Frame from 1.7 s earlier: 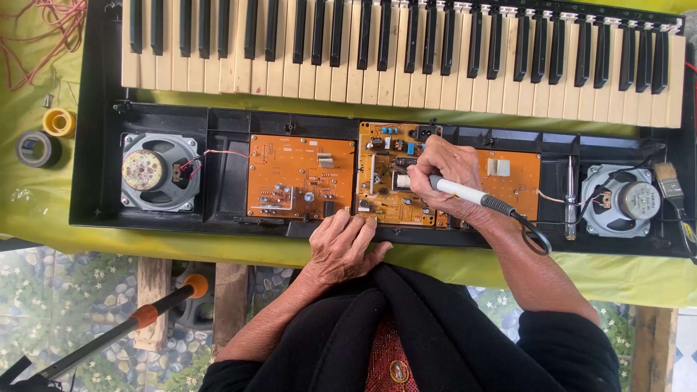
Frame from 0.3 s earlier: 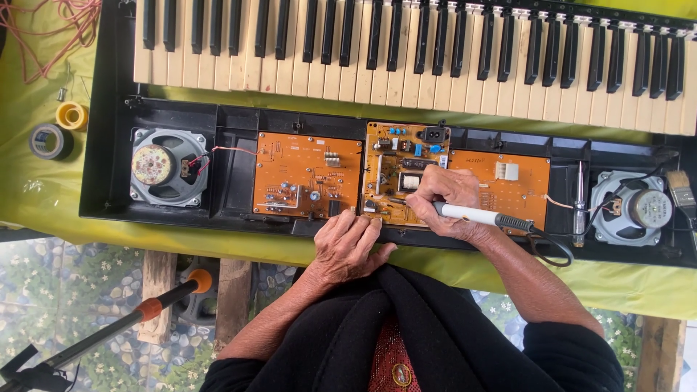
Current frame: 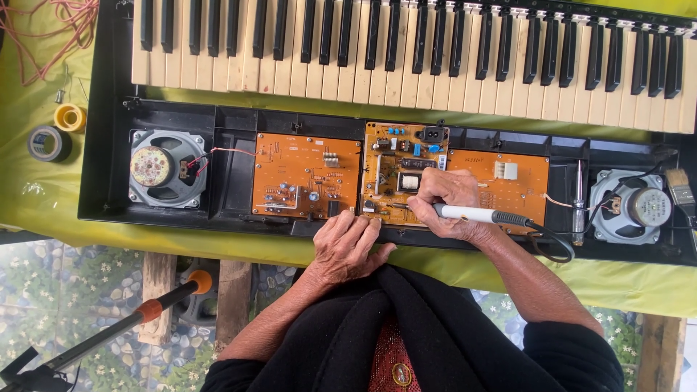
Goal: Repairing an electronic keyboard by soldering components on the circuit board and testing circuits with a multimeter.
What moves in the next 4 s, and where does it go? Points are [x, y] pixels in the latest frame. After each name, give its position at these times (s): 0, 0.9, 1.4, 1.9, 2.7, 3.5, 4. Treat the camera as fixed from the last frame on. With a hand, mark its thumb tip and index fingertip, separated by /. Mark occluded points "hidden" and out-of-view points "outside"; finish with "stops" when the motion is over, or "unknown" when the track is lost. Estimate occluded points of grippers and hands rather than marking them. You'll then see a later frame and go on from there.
white and grey soldering iron: [468, 213] [464, 213] [476, 194] outside outside outside outside
left hand: [390, 244]/[376, 223] [392, 243]/[377, 223] [395, 244]/[379, 223] [400, 245]/[379, 222] [401, 245]/[381, 222] [396, 251]/[383, 225] [354, 254]/[365, 257]
right hand: [410, 194]/[429, 211] [407, 195]/[427, 213] [404, 200]/[424, 198] outside outside outside/[672, 232] [524, 156]/[513, 168]

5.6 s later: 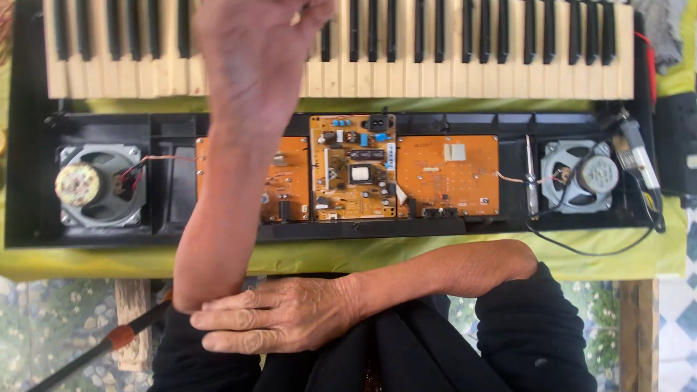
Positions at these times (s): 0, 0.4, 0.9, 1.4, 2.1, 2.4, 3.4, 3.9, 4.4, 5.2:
silver metal screwdriver: [530, 177] [530, 177] [532, 174] [539, 167] [555, 183] [547, 189] [570, 196] hidden hidden [364, 196]
left hand: [280, 6]/outside [232, 129]/[231, 115] [244, 228]/[254, 222] [363, 276]/[371, 275] [390, 275]/[393, 279] [397, 282]/[397, 286] unknown
right hand: [255, 345]/[211, 342] [461, 199]/[467, 191] [524, 194]/[543, 189] [540, 189]/[558, 193] [555, 204]/[566, 220] [555, 206]/[555, 204] [579, 217]/[573, 206] unknown

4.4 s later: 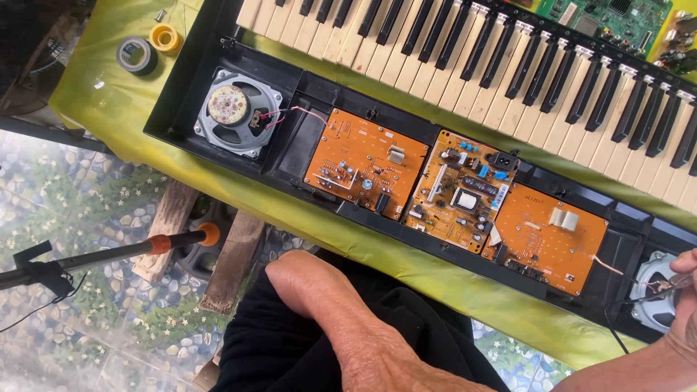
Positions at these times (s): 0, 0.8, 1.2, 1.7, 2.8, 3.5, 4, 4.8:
silver metal screwdriver: hidden [482, 227] [441, 187] [378, 111] [348, 95] [330, 74] [325, 72] [311, 77]

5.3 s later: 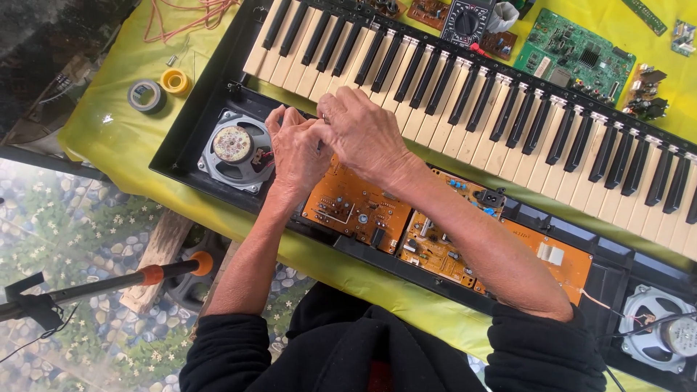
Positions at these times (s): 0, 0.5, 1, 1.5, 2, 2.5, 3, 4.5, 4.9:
silver metal screwdriver: [325, 125] [327, 124] [325, 123] [323, 131] [331, 127] [296, 92] [229, 98] [237, 90] [222, 115]
left hand: [330, 140]/[325, 143] [332, 138]/[328, 140] [328, 144]/[325, 144] [321, 146]/[316, 141] [295, 177]/[294, 170] [242, 167]/[209, 139] [255, 154]/[215, 119] [253, 153]/[212, 121] [254, 156]/[214, 127]
right hand: [315, 125]/[323, 121] [327, 119]/[335, 112] [315, 131]/[324, 114] [320, 137]/[324, 129] [327, 129]/[333, 124] [290, 92]/[291, 91] [217, 101]/[218, 92] [232, 96]/[234, 87] [217, 124]/[218, 109]

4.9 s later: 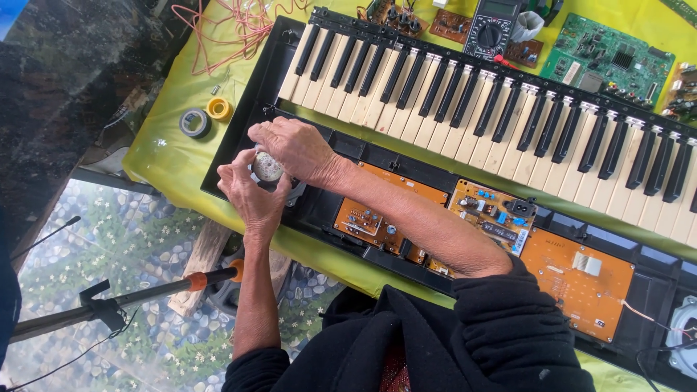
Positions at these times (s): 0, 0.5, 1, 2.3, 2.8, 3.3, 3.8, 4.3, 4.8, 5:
silver metal screwdriver: [259, 139] [261, 130] [269, 122] [314, 144] [297, 148] [301, 128] [325, 132] [331, 136] [391, 142] [419, 158]
left hand: [287, 174]/[252, 150] [289, 175]/[252, 149] [288, 175]/[254, 150] [318, 158]/[312, 152] [309, 160]/[300, 156] [311, 150]/[303, 155] [323, 151]/[313, 147] [334, 148]/[318, 148] [381, 173]/[367, 166] [391, 183]/[379, 176]
right hand: [255, 147]/[255, 134] [251, 134]/[259, 126] [267, 126]/[273, 121] [313, 138]/[316, 133] [296, 147]/[298, 143] [295, 128]/[306, 121] [322, 127]/[324, 120] [332, 131]/[331, 127] [386, 138]/[391, 122] [418, 148]/[422, 134]

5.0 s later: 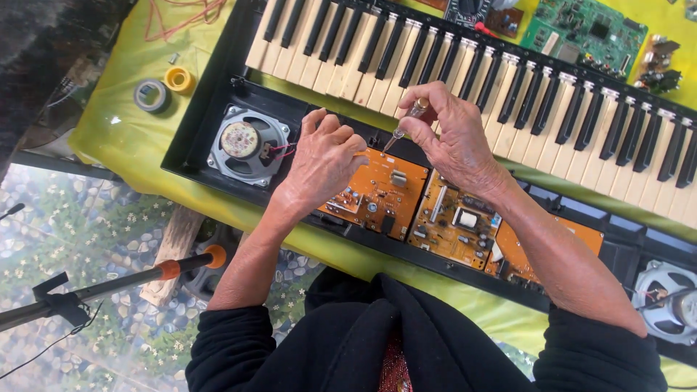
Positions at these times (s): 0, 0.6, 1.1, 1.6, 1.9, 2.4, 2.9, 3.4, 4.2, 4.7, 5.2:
silver metal screwdriver: [402, 128] [449, 171] [448, 172] [447, 176] [440, 185] [445, 175] [449, 169] [452, 168] [518, 27] [507, 40] [520, 34]
left hand: [372, 158]/[360, 151] [400, 182]/[391, 173] [399, 183]/[395, 177] [394, 181]/[396, 177] [391, 180]/[396, 181] [396, 180]/[402, 183] [394, 180]/[399, 180] [405, 182]/[399, 176] [423, 131]/[435, 122] [431, 127]/[439, 123] [428, 131]/[440, 130]
right hand: [401, 118]/[405, 103] [454, 168]/[452, 156] [451, 176]/[449, 164] [446, 182]/[442, 170] [435, 191]/[432, 183] [444, 183]/[440, 173] [450, 173]/[449, 161] [453, 169]/[451, 158] [518, 28]/[517, 31] [501, 49]/[501, 44] [507, 41]/[510, 41]

